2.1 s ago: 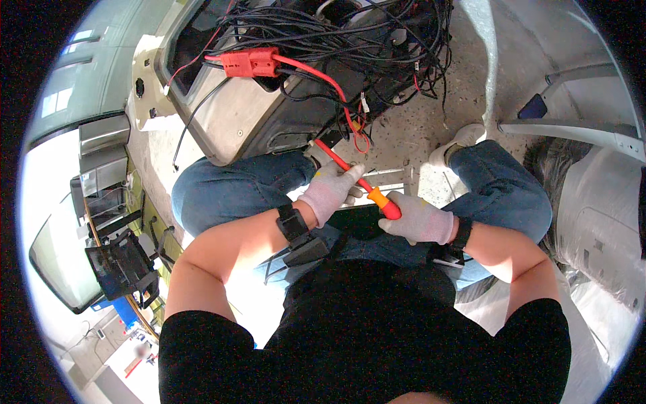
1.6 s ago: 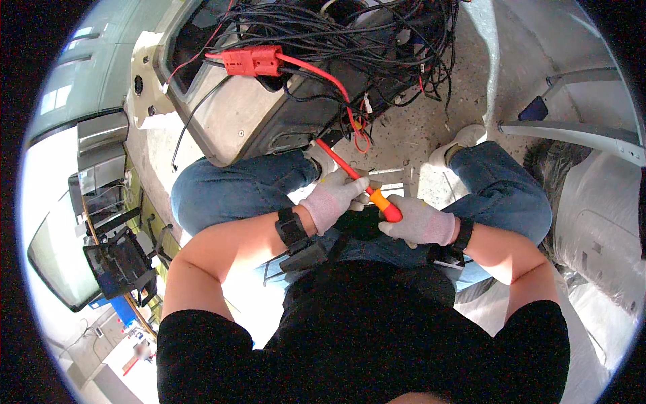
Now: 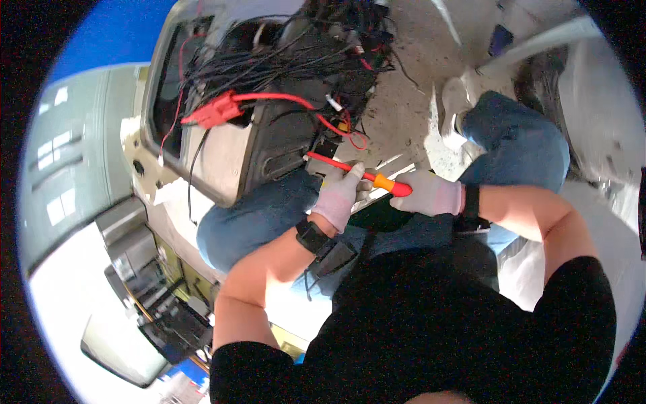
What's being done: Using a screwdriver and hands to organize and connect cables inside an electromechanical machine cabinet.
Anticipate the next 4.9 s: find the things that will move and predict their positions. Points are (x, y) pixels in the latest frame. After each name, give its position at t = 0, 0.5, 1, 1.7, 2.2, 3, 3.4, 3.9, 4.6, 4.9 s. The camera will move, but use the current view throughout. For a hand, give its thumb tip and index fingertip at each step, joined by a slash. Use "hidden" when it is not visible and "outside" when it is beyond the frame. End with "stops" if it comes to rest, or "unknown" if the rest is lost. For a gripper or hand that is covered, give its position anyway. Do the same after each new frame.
right hand: (393, 203)/(401, 196) (387, 203)/(400, 205) (391, 195)/(395, 182) (386, 206)/(398, 204) (390, 194)/(400, 191) (394, 191)/(394, 182) (388, 193)/(392, 187) (385, 170)/(394, 195) (405, 202)/(406, 192) (403, 204)/(408, 199)

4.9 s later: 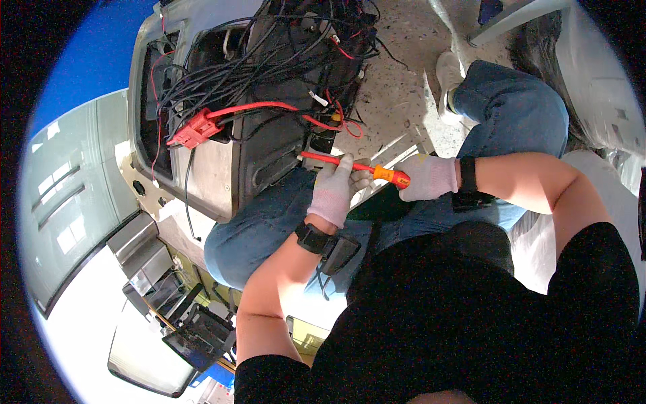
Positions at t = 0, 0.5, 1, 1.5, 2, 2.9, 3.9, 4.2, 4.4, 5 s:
left hand: (348, 156)/(352, 156) (349, 155)/(352, 154) (352, 154)/(355, 156) (358, 156)/(358, 158) (358, 156)/(358, 158) (368, 163)/(374, 171) (370, 155)/(377, 176) (378, 156)/(381, 175) (378, 156)/(381, 171) (370, 149)/(379, 166)
right hand: (406, 194)/(412, 187) (404, 191)/(412, 188) (403, 192)/(413, 190) (402, 192)/(412, 188) (402, 195)/(417, 196) (401, 200)/(410, 197) (381, 160)/(395, 201) (381, 144)/(390, 193) (383, 159)/(400, 172) (387, 173)/(398, 161)

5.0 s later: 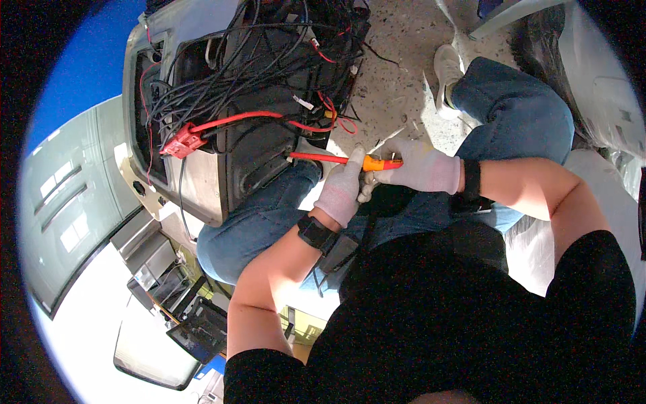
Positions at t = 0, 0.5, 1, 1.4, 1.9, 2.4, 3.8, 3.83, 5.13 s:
red and yellow screwdriver: (362, 163) (362, 169) (362, 168) (362, 168) (364, 167) (365, 167) (361, 171) (361, 171) (376, 166)
left hand: (360, 150)/(370, 166) (360, 155)/(369, 175) (359, 153)/(368, 171) (358, 153)/(372, 171) (361, 150)/(374, 169) (370, 154)/(375, 176) (368, 158)/(376, 177) (368, 159)/(376, 176) (390, 162)/(396, 178)
right hand: (376, 174)/(390, 161) (376, 162)/(396, 188) (376, 156)/(396, 187) (374, 162)/(398, 187) (373, 146)/(393, 181) (372, 184)/(384, 163) (379, 177)/(388, 161) (378, 177)/(387, 161) (386, 190)/(384, 165)

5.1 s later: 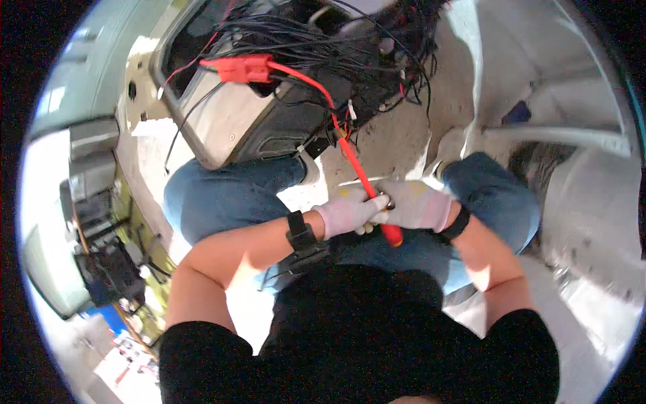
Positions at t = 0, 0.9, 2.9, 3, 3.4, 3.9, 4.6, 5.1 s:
red and yellow screwdriver: (372, 194) (368, 187) (389, 175) (389, 176) (394, 178) (396, 150) (400, 146) (402, 143)
left hand: (387, 196)/(382, 212) (384, 198)/(378, 213) (385, 173)/(380, 172) (384, 170)/(381, 170) (383, 149)/(383, 150) (377, 118)/(380, 122) (382, 117)/(386, 119) (381, 115)/(388, 116)
right hand: (375, 217)/(378, 197) (370, 216)/(375, 190) (390, 205)/(400, 200) (388, 205)/(398, 201) (394, 204)/(406, 207) (399, 174)/(409, 181) (402, 172)/(413, 174) (406, 167)/(418, 166)

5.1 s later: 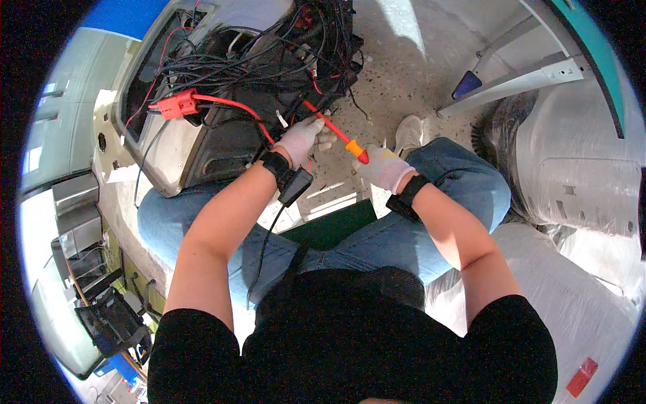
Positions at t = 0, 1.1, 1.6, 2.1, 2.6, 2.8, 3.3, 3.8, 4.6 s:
red and yellow screwdriver: (347, 141) (348, 142) (348, 142) (357, 134) stops
left hand: (321, 120)/(330, 119) (322, 118)/(331, 119) (323, 118)/(331, 118) (328, 115)/(335, 117) (331, 113)/(339, 118) (332, 113)/(340, 117) (335, 113)/(343, 118) stops
right hand: (355, 162)/(369, 160) (356, 163)/(369, 158) (355, 164)/(370, 158) (367, 150)/(382, 141) (373, 137)/(376, 148) (374, 135)/(376, 158) (387, 127)/(379, 148) (397, 132)/(388, 142) (395, 125)/(387, 134)

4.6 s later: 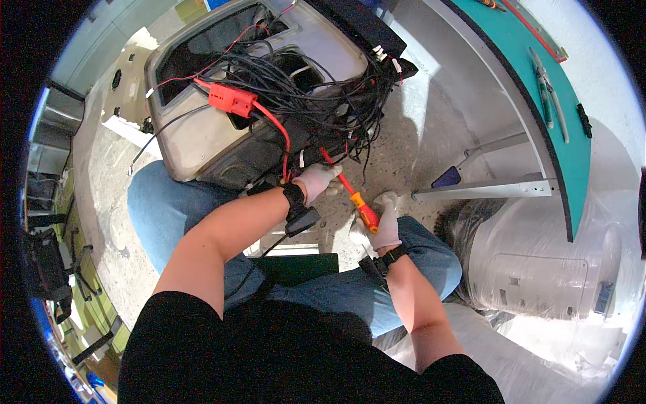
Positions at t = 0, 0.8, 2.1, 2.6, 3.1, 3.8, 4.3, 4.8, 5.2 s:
left hand: (340, 167)/(340, 174) (348, 176)/(349, 179) (347, 171)/(348, 182) (342, 170)/(343, 178) (334, 159)/(336, 166) (330, 159)/(336, 163) stops
right hand: (382, 197)/(371, 202) (392, 195)/(382, 195) (353, 207)/(371, 205) (361, 199)/(364, 211) (380, 192)/(366, 206) (378, 195)/(375, 198) (381, 192)/(381, 198) (380, 192)/(364, 205) (371, 198)/(374, 200)

